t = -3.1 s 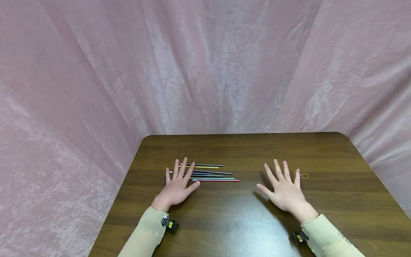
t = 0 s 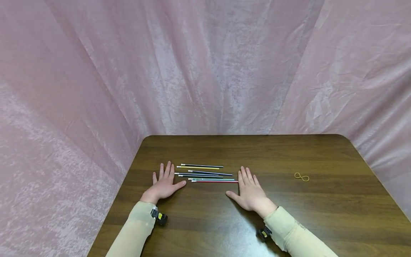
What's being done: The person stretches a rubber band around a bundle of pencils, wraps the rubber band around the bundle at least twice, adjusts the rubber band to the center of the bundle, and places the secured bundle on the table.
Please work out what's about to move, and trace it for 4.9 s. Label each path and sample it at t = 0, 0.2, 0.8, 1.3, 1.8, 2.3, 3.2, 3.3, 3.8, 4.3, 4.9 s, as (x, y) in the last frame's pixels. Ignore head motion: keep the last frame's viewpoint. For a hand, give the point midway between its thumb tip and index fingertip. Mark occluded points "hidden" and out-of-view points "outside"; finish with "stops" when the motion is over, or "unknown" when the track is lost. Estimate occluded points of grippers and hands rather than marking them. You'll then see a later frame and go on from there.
left hand: (178, 171) (181, 172) (187, 173) (187, 175) (184, 174) (191, 174) (190, 173) (190, 173) (198, 169) (201, 175) (200, 178)
right hand: (231, 180) (229, 180) (223, 179) (223, 179) (225, 175) (221, 173) (224, 173) (224, 173) (214, 170) (207, 175) (209, 179)

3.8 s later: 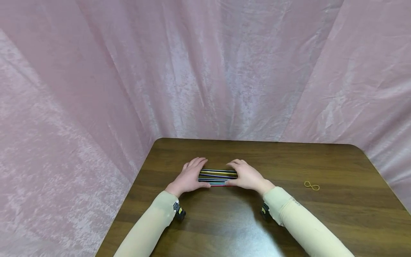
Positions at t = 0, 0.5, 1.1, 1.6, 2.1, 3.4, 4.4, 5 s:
bundle of colored pencils: (216, 178) (215, 178) (215, 179) (215, 180) (215, 179) (215, 169) stops
left hand: (207, 172) (210, 178) (209, 182) (209, 183) (209, 181) (208, 169) stops
right hand: (223, 174) (216, 178) (217, 182) (218, 183) (218, 181) (230, 170) (237, 169) (234, 170)

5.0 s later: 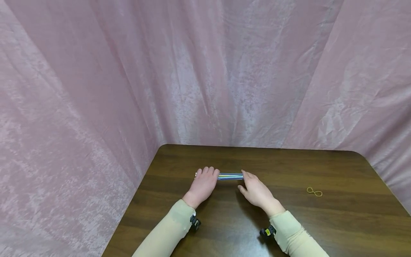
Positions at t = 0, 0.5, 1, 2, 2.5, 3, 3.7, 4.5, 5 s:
right hand: (239, 177) (239, 178) (241, 179) (240, 179) (239, 181) (239, 179) (266, 177) (319, 185) (314, 189)

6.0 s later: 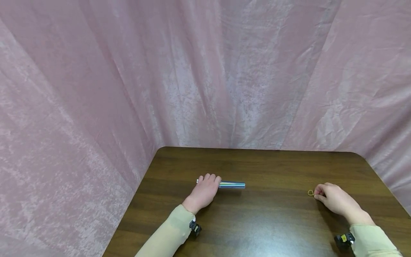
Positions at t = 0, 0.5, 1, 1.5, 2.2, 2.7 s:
bundle of colored pencils: (222, 184) (221, 185) (224, 185) (234, 185) (242, 189) (240, 188)
yellow rubber band: (313, 193) (312, 190) (302, 188) (283, 186) (268, 189) (265, 188)
left hand: (215, 184) (214, 184) (217, 185) (226, 186) (233, 190) (232, 189)
right hand: (312, 195) (311, 191) (299, 186) (281, 184) (265, 187) (263, 186)

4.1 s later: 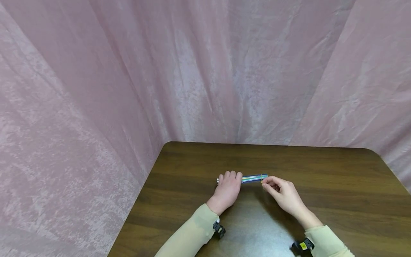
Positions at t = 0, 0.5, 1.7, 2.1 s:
yellow rubber band: (262, 181) (260, 178) (249, 185) (247, 185)
right hand: (260, 184) (258, 186) (245, 196) (243, 202)

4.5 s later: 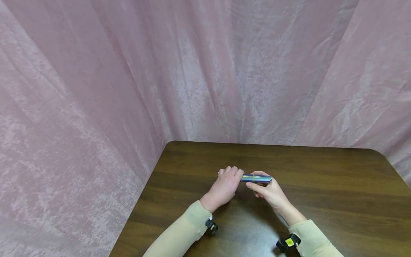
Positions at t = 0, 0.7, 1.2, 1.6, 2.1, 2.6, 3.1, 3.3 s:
bundle of colored pencils: (245, 178) (232, 168) (229, 164) (230, 164) (232, 170) (234, 173) (238, 177) hidden
yellow rubber band: (254, 179) (244, 178) (240, 171) (241, 170) (243, 175) (245, 178) (248, 178) hidden
left hand: (235, 179) (226, 173) (225, 169) (223, 168) (224, 170) (227, 171) (230, 174) unknown
right hand: (247, 179) (244, 199) (245, 171) (247, 167) (251, 166) (245, 173) (241, 178) unknown

